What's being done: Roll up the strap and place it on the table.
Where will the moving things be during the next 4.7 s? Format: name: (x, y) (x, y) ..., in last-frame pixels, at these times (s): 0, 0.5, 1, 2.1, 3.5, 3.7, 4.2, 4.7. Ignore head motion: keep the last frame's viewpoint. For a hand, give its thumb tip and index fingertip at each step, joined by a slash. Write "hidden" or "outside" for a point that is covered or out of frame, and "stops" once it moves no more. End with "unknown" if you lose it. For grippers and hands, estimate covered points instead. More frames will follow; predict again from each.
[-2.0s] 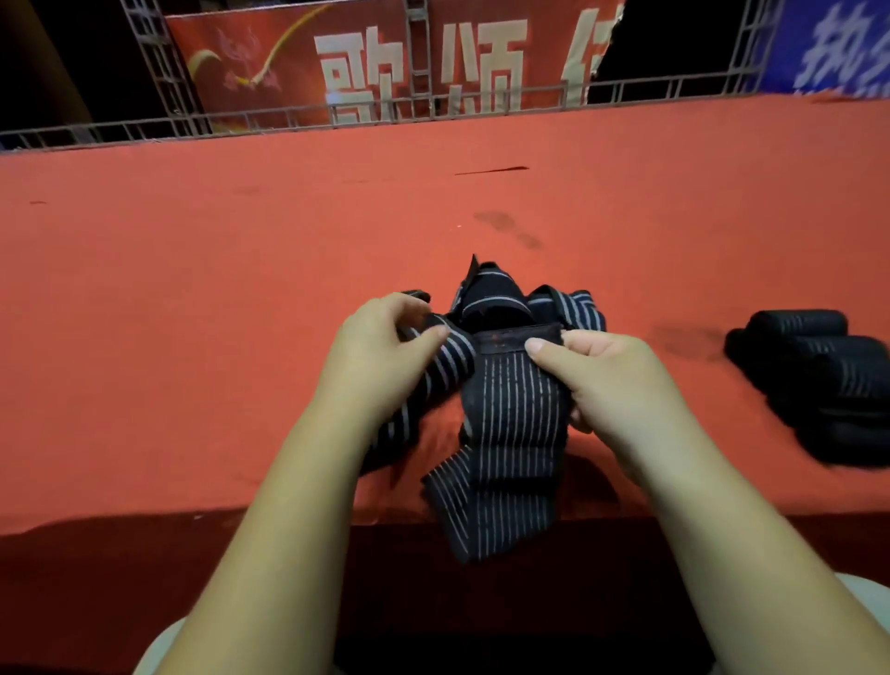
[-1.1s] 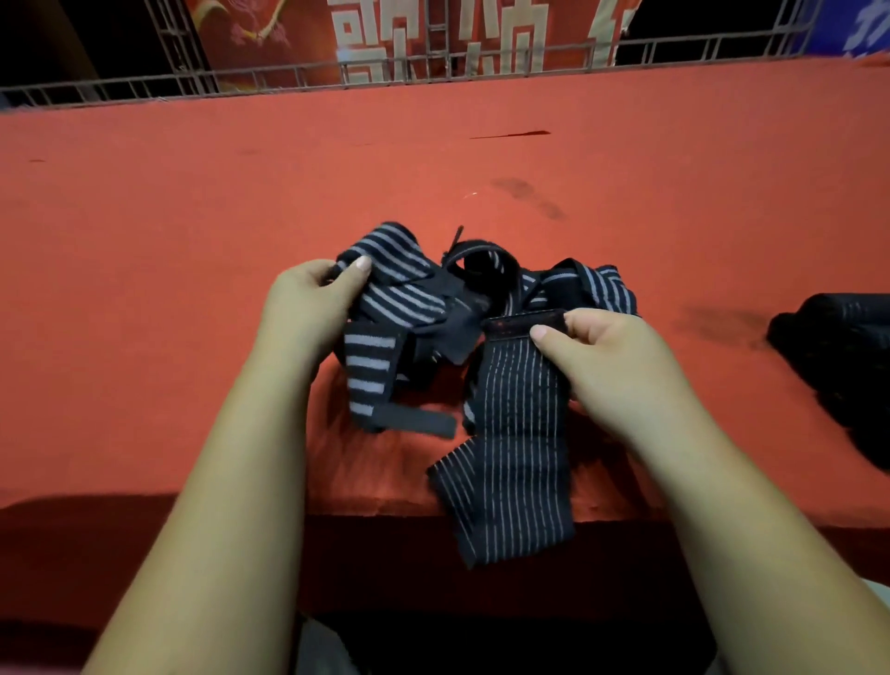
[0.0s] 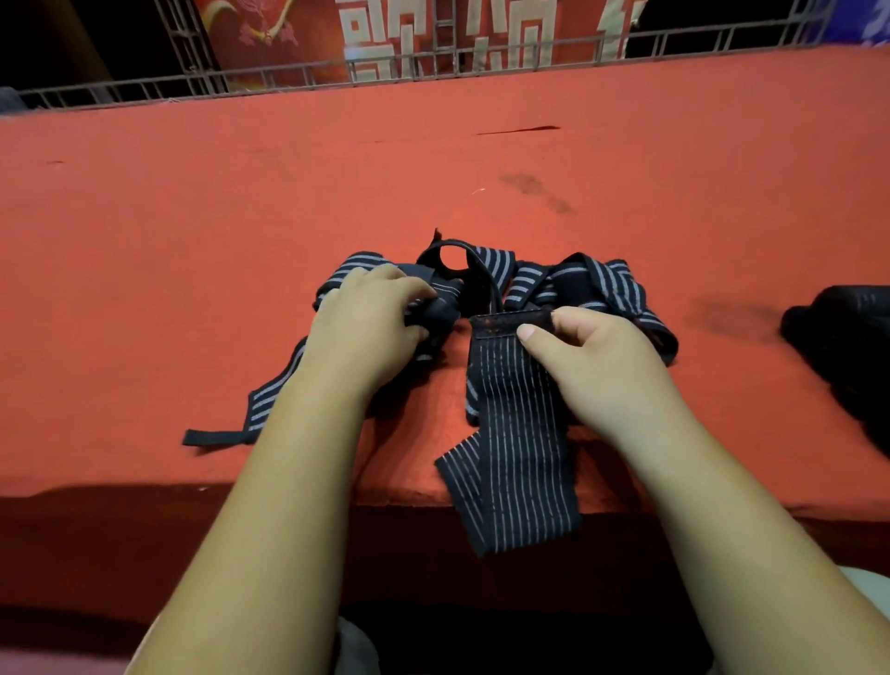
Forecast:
black strap with thin white stripes: (521, 425) (501, 435) (491, 436) (482, 452) (561, 398) (583, 413) (553, 397) (639, 410)
black strap with thin white stripes: hidden (456, 291) hidden (459, 290) (551, 253) (565, 250) (581, 250) (554, 292)
black strap with wide grey stripes: (364, 267) (379, 357) (376, 360) (384, 371) (451, 335) (482, 373) (479, 304) (422, 313)
left hand: (419, 327)/(433, 290) (420, 304)/(429, 276) (423, 287)/(420, 292) (412, 299)/(423, 310) (466, 275)/(445, 272) (533, 337)/(503, 278) (416, 312)/(470, 284) (386, 311)/(402, 312)
right hand: (526, 328)/(536, 365) (459, 343)/(465, 352) (459, 326)/(444, 328) (441, 343)/(424, 332) (606, 290)/(605, 310) (620, 293)/(606, 307) (638, 290)/(616, 300) (675, 276)/(654, 291)

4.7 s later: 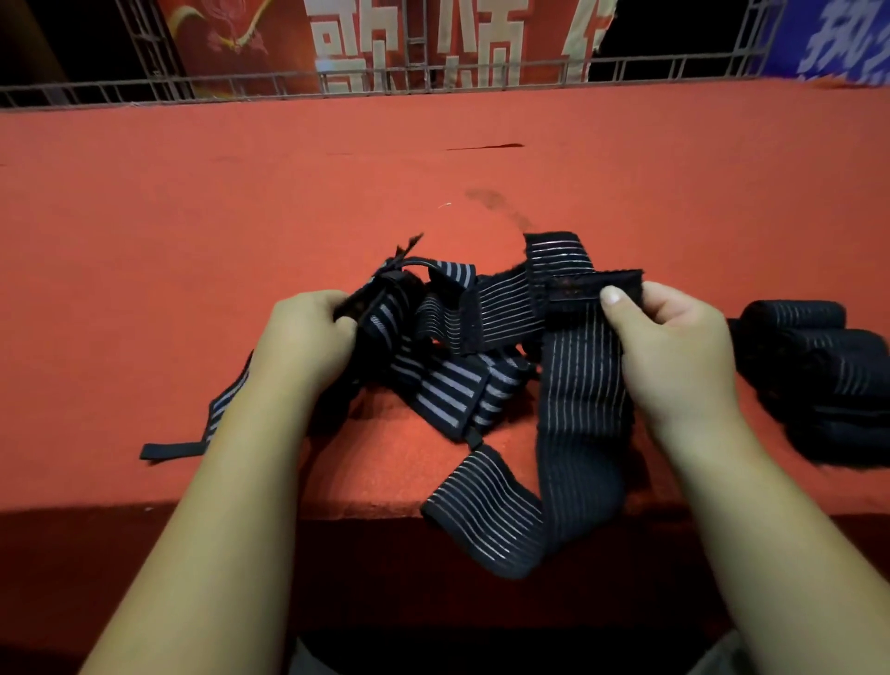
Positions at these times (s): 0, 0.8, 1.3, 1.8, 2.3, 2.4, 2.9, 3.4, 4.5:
black strap with thin white stripes: (581, 418) (773, 351) outside (851, 422) (753, 488) (743, 489) (767, 501) (790, 483) outside
black strap with thin white stripes: (503, 306) (651, 249) (867, 136) (790, 295) (510, 307) (518, 361) (503, 348) (650, 281) (693, 275)
black strap with wide grey stripes: (375, 327) (377, 321) (447, 388) stops
left hand: (345, 324)/(361, 325) (381, 369)/(405, 365) (567, 302)/(598, 192) (784, 192)/(790, 202) (410, 220)/(423, 222) (406, 281)/(399, 271) (600, 442)/(628, 414) (622, 248)/(665, 223) outside
right hand: (611, 292)/(593, 306) outside/(849, 204) outside outside/(879, 212) (737, 351)/(706, 370) (740, 357)/(720, 390) (783, 384)/(832, 413) (788, 322)/(764, 339) outside

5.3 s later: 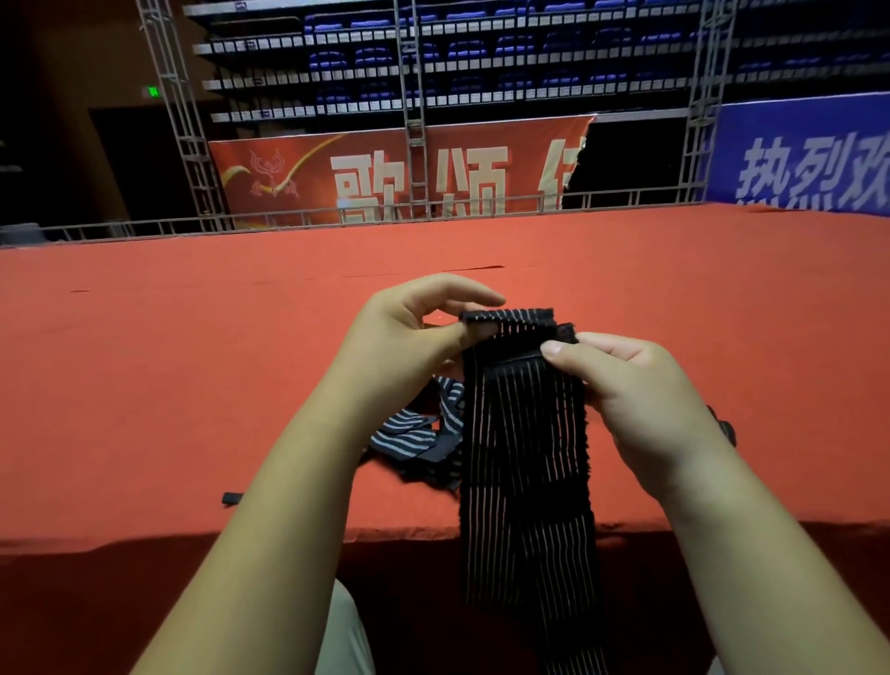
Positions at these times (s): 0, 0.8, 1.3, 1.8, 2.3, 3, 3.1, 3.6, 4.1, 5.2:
black strap with thin white stripes: (545, 473) (505, 459) (500, 469) (508, 467) (496, 472) (504, 467) (504, 461) (493, 471) stops
black strap with thin white stripes: (484, 452) (492, 318) (494, 469) (504, 467) (493, 472) (501, 467) (501, 461) (491, 471) stops
left hand: (485, 330)/(493, 308) (470, 320)/(476, 328) (469, 322)/(494, 334) (484, 348)/(496, 344) (472, 357)/(485, 353) (464, 363)/(476, 370) (466, 366)/(474, 381) (467, 395)/(470, 383) (464, 395)/(470, 389) (465, 405)/(471, 397)
right hand: (551, 352)/(531, 364) (538, 354)/(513, 357) (534, 344)/(515, 344) (536, 351)/(518, 356) (535, 361)/(534, 348) (521, 368)/(519, 360) (521, 373)/(517, 363) (510, 397)/(503, 388) (511, 395)/(503, 388) (515, 403)/(511, 392)

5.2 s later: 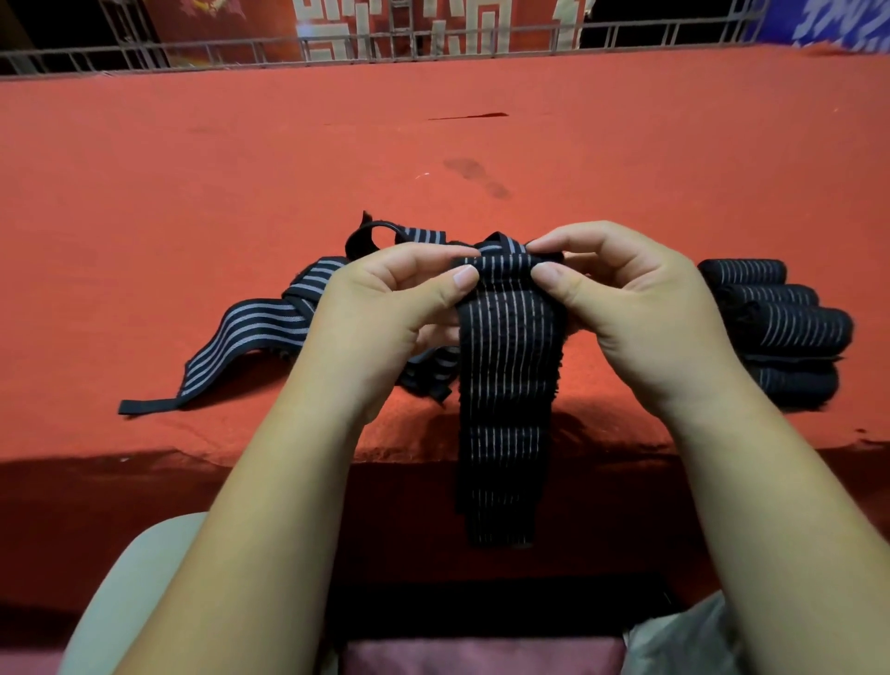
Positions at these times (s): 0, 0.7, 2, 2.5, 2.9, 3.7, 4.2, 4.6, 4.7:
black strap with thin white stripes: (506, 383) (511, 386) (502, 372) (501, 368) (509, 367) (516, 363) (515, 359) (512, 357) (509, 350)
black strap with thin white stripes: (502, 383) (507, 386) (498, 372) (497, 368) (505, 367) (513, 363) (511, 359) (508, 357) (505, 350)
right hand: (545, 278)/(540, 260) (549, 287)/(541, 263) (532, 274)/(514, 267) (531, 264)/(516, 260) (535, 282)/(530, 254) (541, 290)/(533, 263) (546, 276)/(536, 260) (542, 285)/(534, 258) (539, 289)/(528, 286)

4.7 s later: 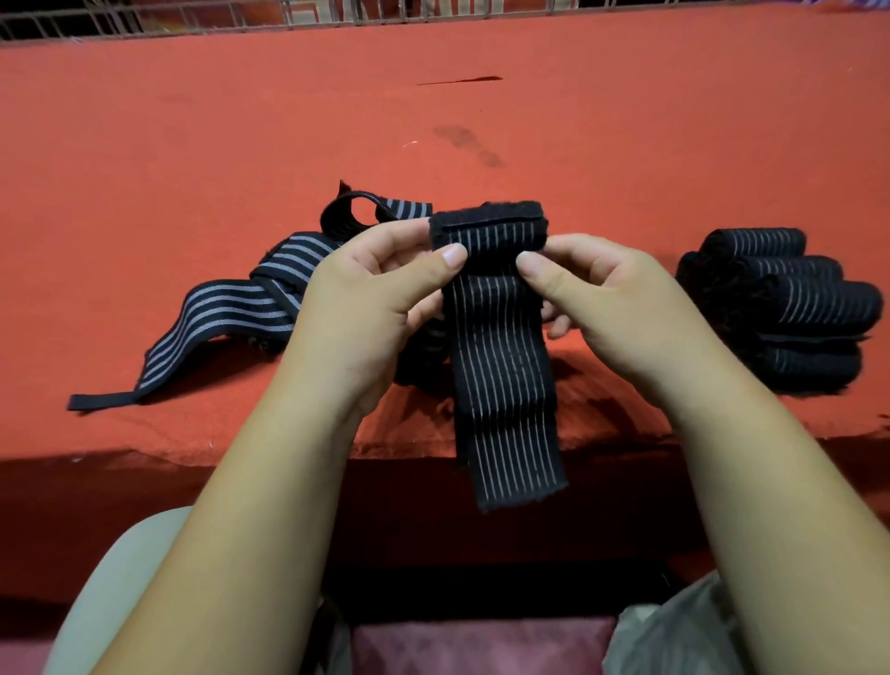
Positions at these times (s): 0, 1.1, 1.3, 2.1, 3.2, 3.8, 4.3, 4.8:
black strap with thin white stripes: (498, 334) (486, 315) (492, 318) (503, 310) (497, 307) (491, 301) (495, 295) (485, 294)
black strap with thin white stripes: (494, 334) (486, 315) (492, 318) (503, 310) (497, 307) (491, 301) (495, 295) (485, 294)
left hand: (455, 261)/(443, 237) (442, 243)/(436, 211) (459, 254)/(455, 214) (469, 240)/(464, 192) (466, 237)/(478, 212) (466, 231)/(463, 226) (459, 246)/(459, 232) (458, 258)/(451, 219)
right hand: (532, 264)/(520, 261) (515, 333)/(514, 343) (555, 225)/(541, 211) (546, 258)/(536, 213) (550, 245)/(516, 224) (546, 263)/(521, 230) (541, 272)/(534, 215) (540, 254)/(534, 192)

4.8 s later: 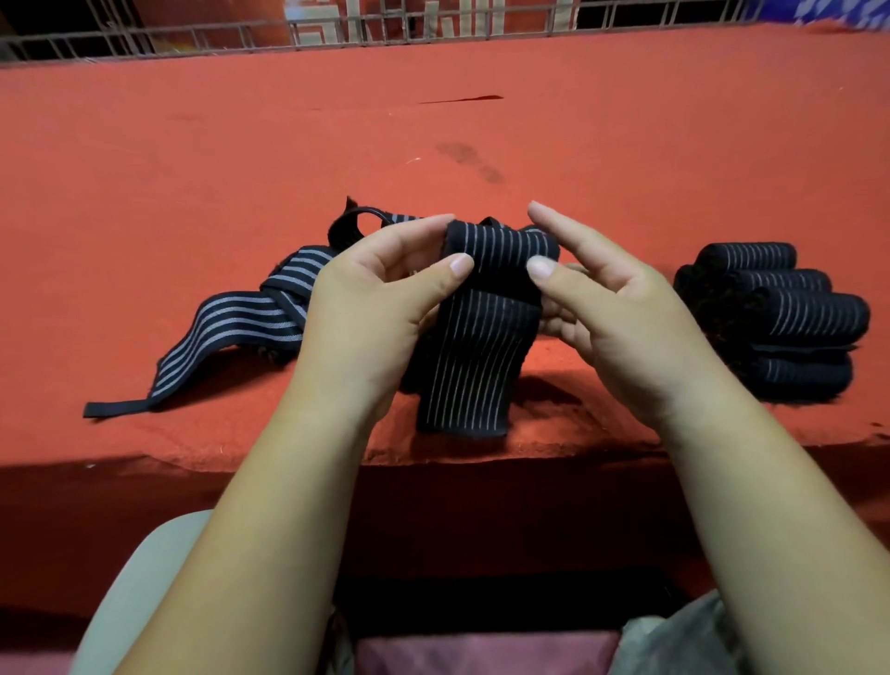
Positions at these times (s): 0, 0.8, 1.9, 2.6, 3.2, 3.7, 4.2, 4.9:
black strap with thin white stripes: (487, 306) (499, 292) (507, 297) (501, 289) (510, 272) (552, 277) (695, 237) (787, 264)
black strap with thin white stripes: (487, 306) (499, 292) (507, 297) (501, 289) (510, 272) (552, 277) (695, 237) (787, 264)
left hand: (461, 272)/(454, 236) (469, 272)/(462, 238) (464, 261)/(481, 247) (461, 286)/(451, 265) (463, 288)/(466, 261) (509, 292)/(510, 259) (647, 259)/(645, 213) (764, 273)/(766, 255)
right hand: (539, 269)/(533, 210) (550, 265)/(527, 245) (548, 277)/(526, 251) (550, 280)/(533, 251) (554, 288)/(543, 244) (590, 280)/(583, 244) (745, 234)/(745, 206) (851, 259)/(831, 261)

